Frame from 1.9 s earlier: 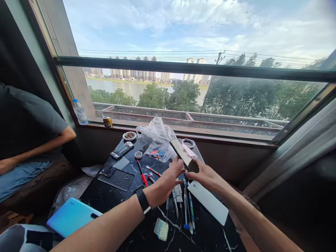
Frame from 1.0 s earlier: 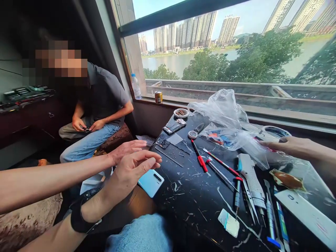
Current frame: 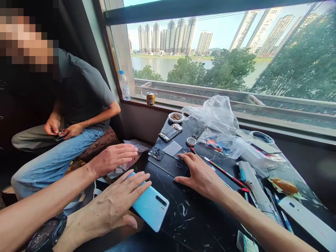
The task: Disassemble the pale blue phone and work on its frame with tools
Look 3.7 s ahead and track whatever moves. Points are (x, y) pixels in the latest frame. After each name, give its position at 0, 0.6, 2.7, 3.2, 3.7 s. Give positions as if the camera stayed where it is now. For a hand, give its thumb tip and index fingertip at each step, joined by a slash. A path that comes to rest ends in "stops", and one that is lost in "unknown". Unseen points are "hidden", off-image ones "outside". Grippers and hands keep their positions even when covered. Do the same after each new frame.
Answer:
left hand: (138, 184)/(152, 170) (138, 217)/(151, 187) (166, 229)/(175, 209) (138, 205)/(150, 178) (126, 208)/(151, 185)

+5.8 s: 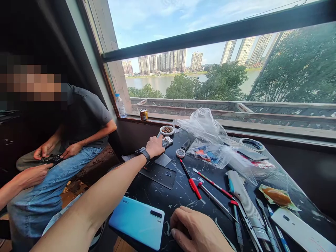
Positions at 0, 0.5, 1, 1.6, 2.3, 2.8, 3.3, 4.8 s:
left hand: (165, 145)/(163, 139) (162, 146)/(158, 137) (138, 188)/(137, 159) (124, 250)/(139, 208) (124, 249)/(135, 213) (123, 245)/(135, 212) (118, 239)/(131, 217) outside/(134, 219)

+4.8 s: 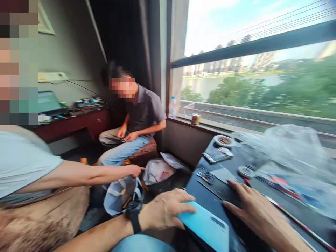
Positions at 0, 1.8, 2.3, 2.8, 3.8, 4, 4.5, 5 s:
black motherboard cover plate: hidden hidden hidden (149, 151) (208, 195) stops
right hand: (220, 195)/(220, 180) (227, 199)/(228, 184) (227, 199)/(228, 184) (228, 199)/(229, 182) (232, 203)/(230, 184) (232, 203)/(232, 185) (233, 203)/(234, 188) (234, 203)/(237, 188)

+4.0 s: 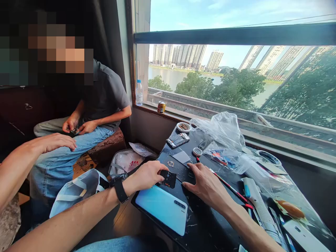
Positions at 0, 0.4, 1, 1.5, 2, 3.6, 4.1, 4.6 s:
left hand: (162, 178)/(169, 172) (161, 177)/(169, 171) (162, 172)/(167, 167) (166, 163)/(174, 162) (165, 161)/(174, 161) (127, 142)/(129, 140) (90, 140)/(92, 140) unknown

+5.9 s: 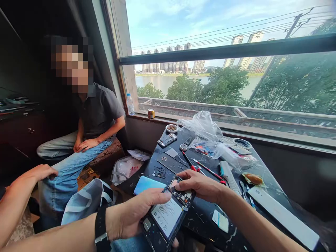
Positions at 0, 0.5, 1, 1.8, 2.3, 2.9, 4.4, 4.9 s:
black motherboard cover plate: (159, 172) (159, 172) (159, 172) (159, 172) (159, 172) (159, 172) (182, 186) (182, 184)
opened phone with exposed battery: (168, 213) (176, 229) (171, 218) (166, 208) (167, 212) (169, 215) hidden (176, 219)
left hand: (171, 195)/(179, 205) (168, 201)/(183, 218) unknown
right hand: (175, 189)/(174, 191) (165, 200)/(169, 203) (179, 163)/(181, 167) (168, 157)/(165, 159) (172, 156)/(170, 157) (171, 169)/(170, 167) (180, 180)/(178, 182) (161, 190)/(164, 211)

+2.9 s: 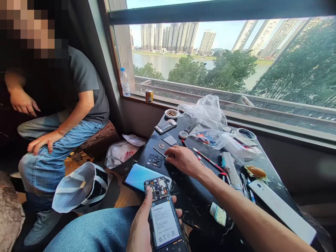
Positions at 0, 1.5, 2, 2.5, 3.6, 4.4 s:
black motherboard cover plate: (155, 160) (180, 178) (181, 176) (185, 174) (159, 196) (168, 197)
opened phone with exposed battery: (164, 216) hidden (173, 236) (169, 228) (172, 226) (174, 234)
right hand: (168, 157)/(166, 155) (179, 171)/(176, 172) (156, 182)/(158, 205) (182, 178)/(182, 169) (175, 198)/(160, 190) (173, 209)/(164, 184)

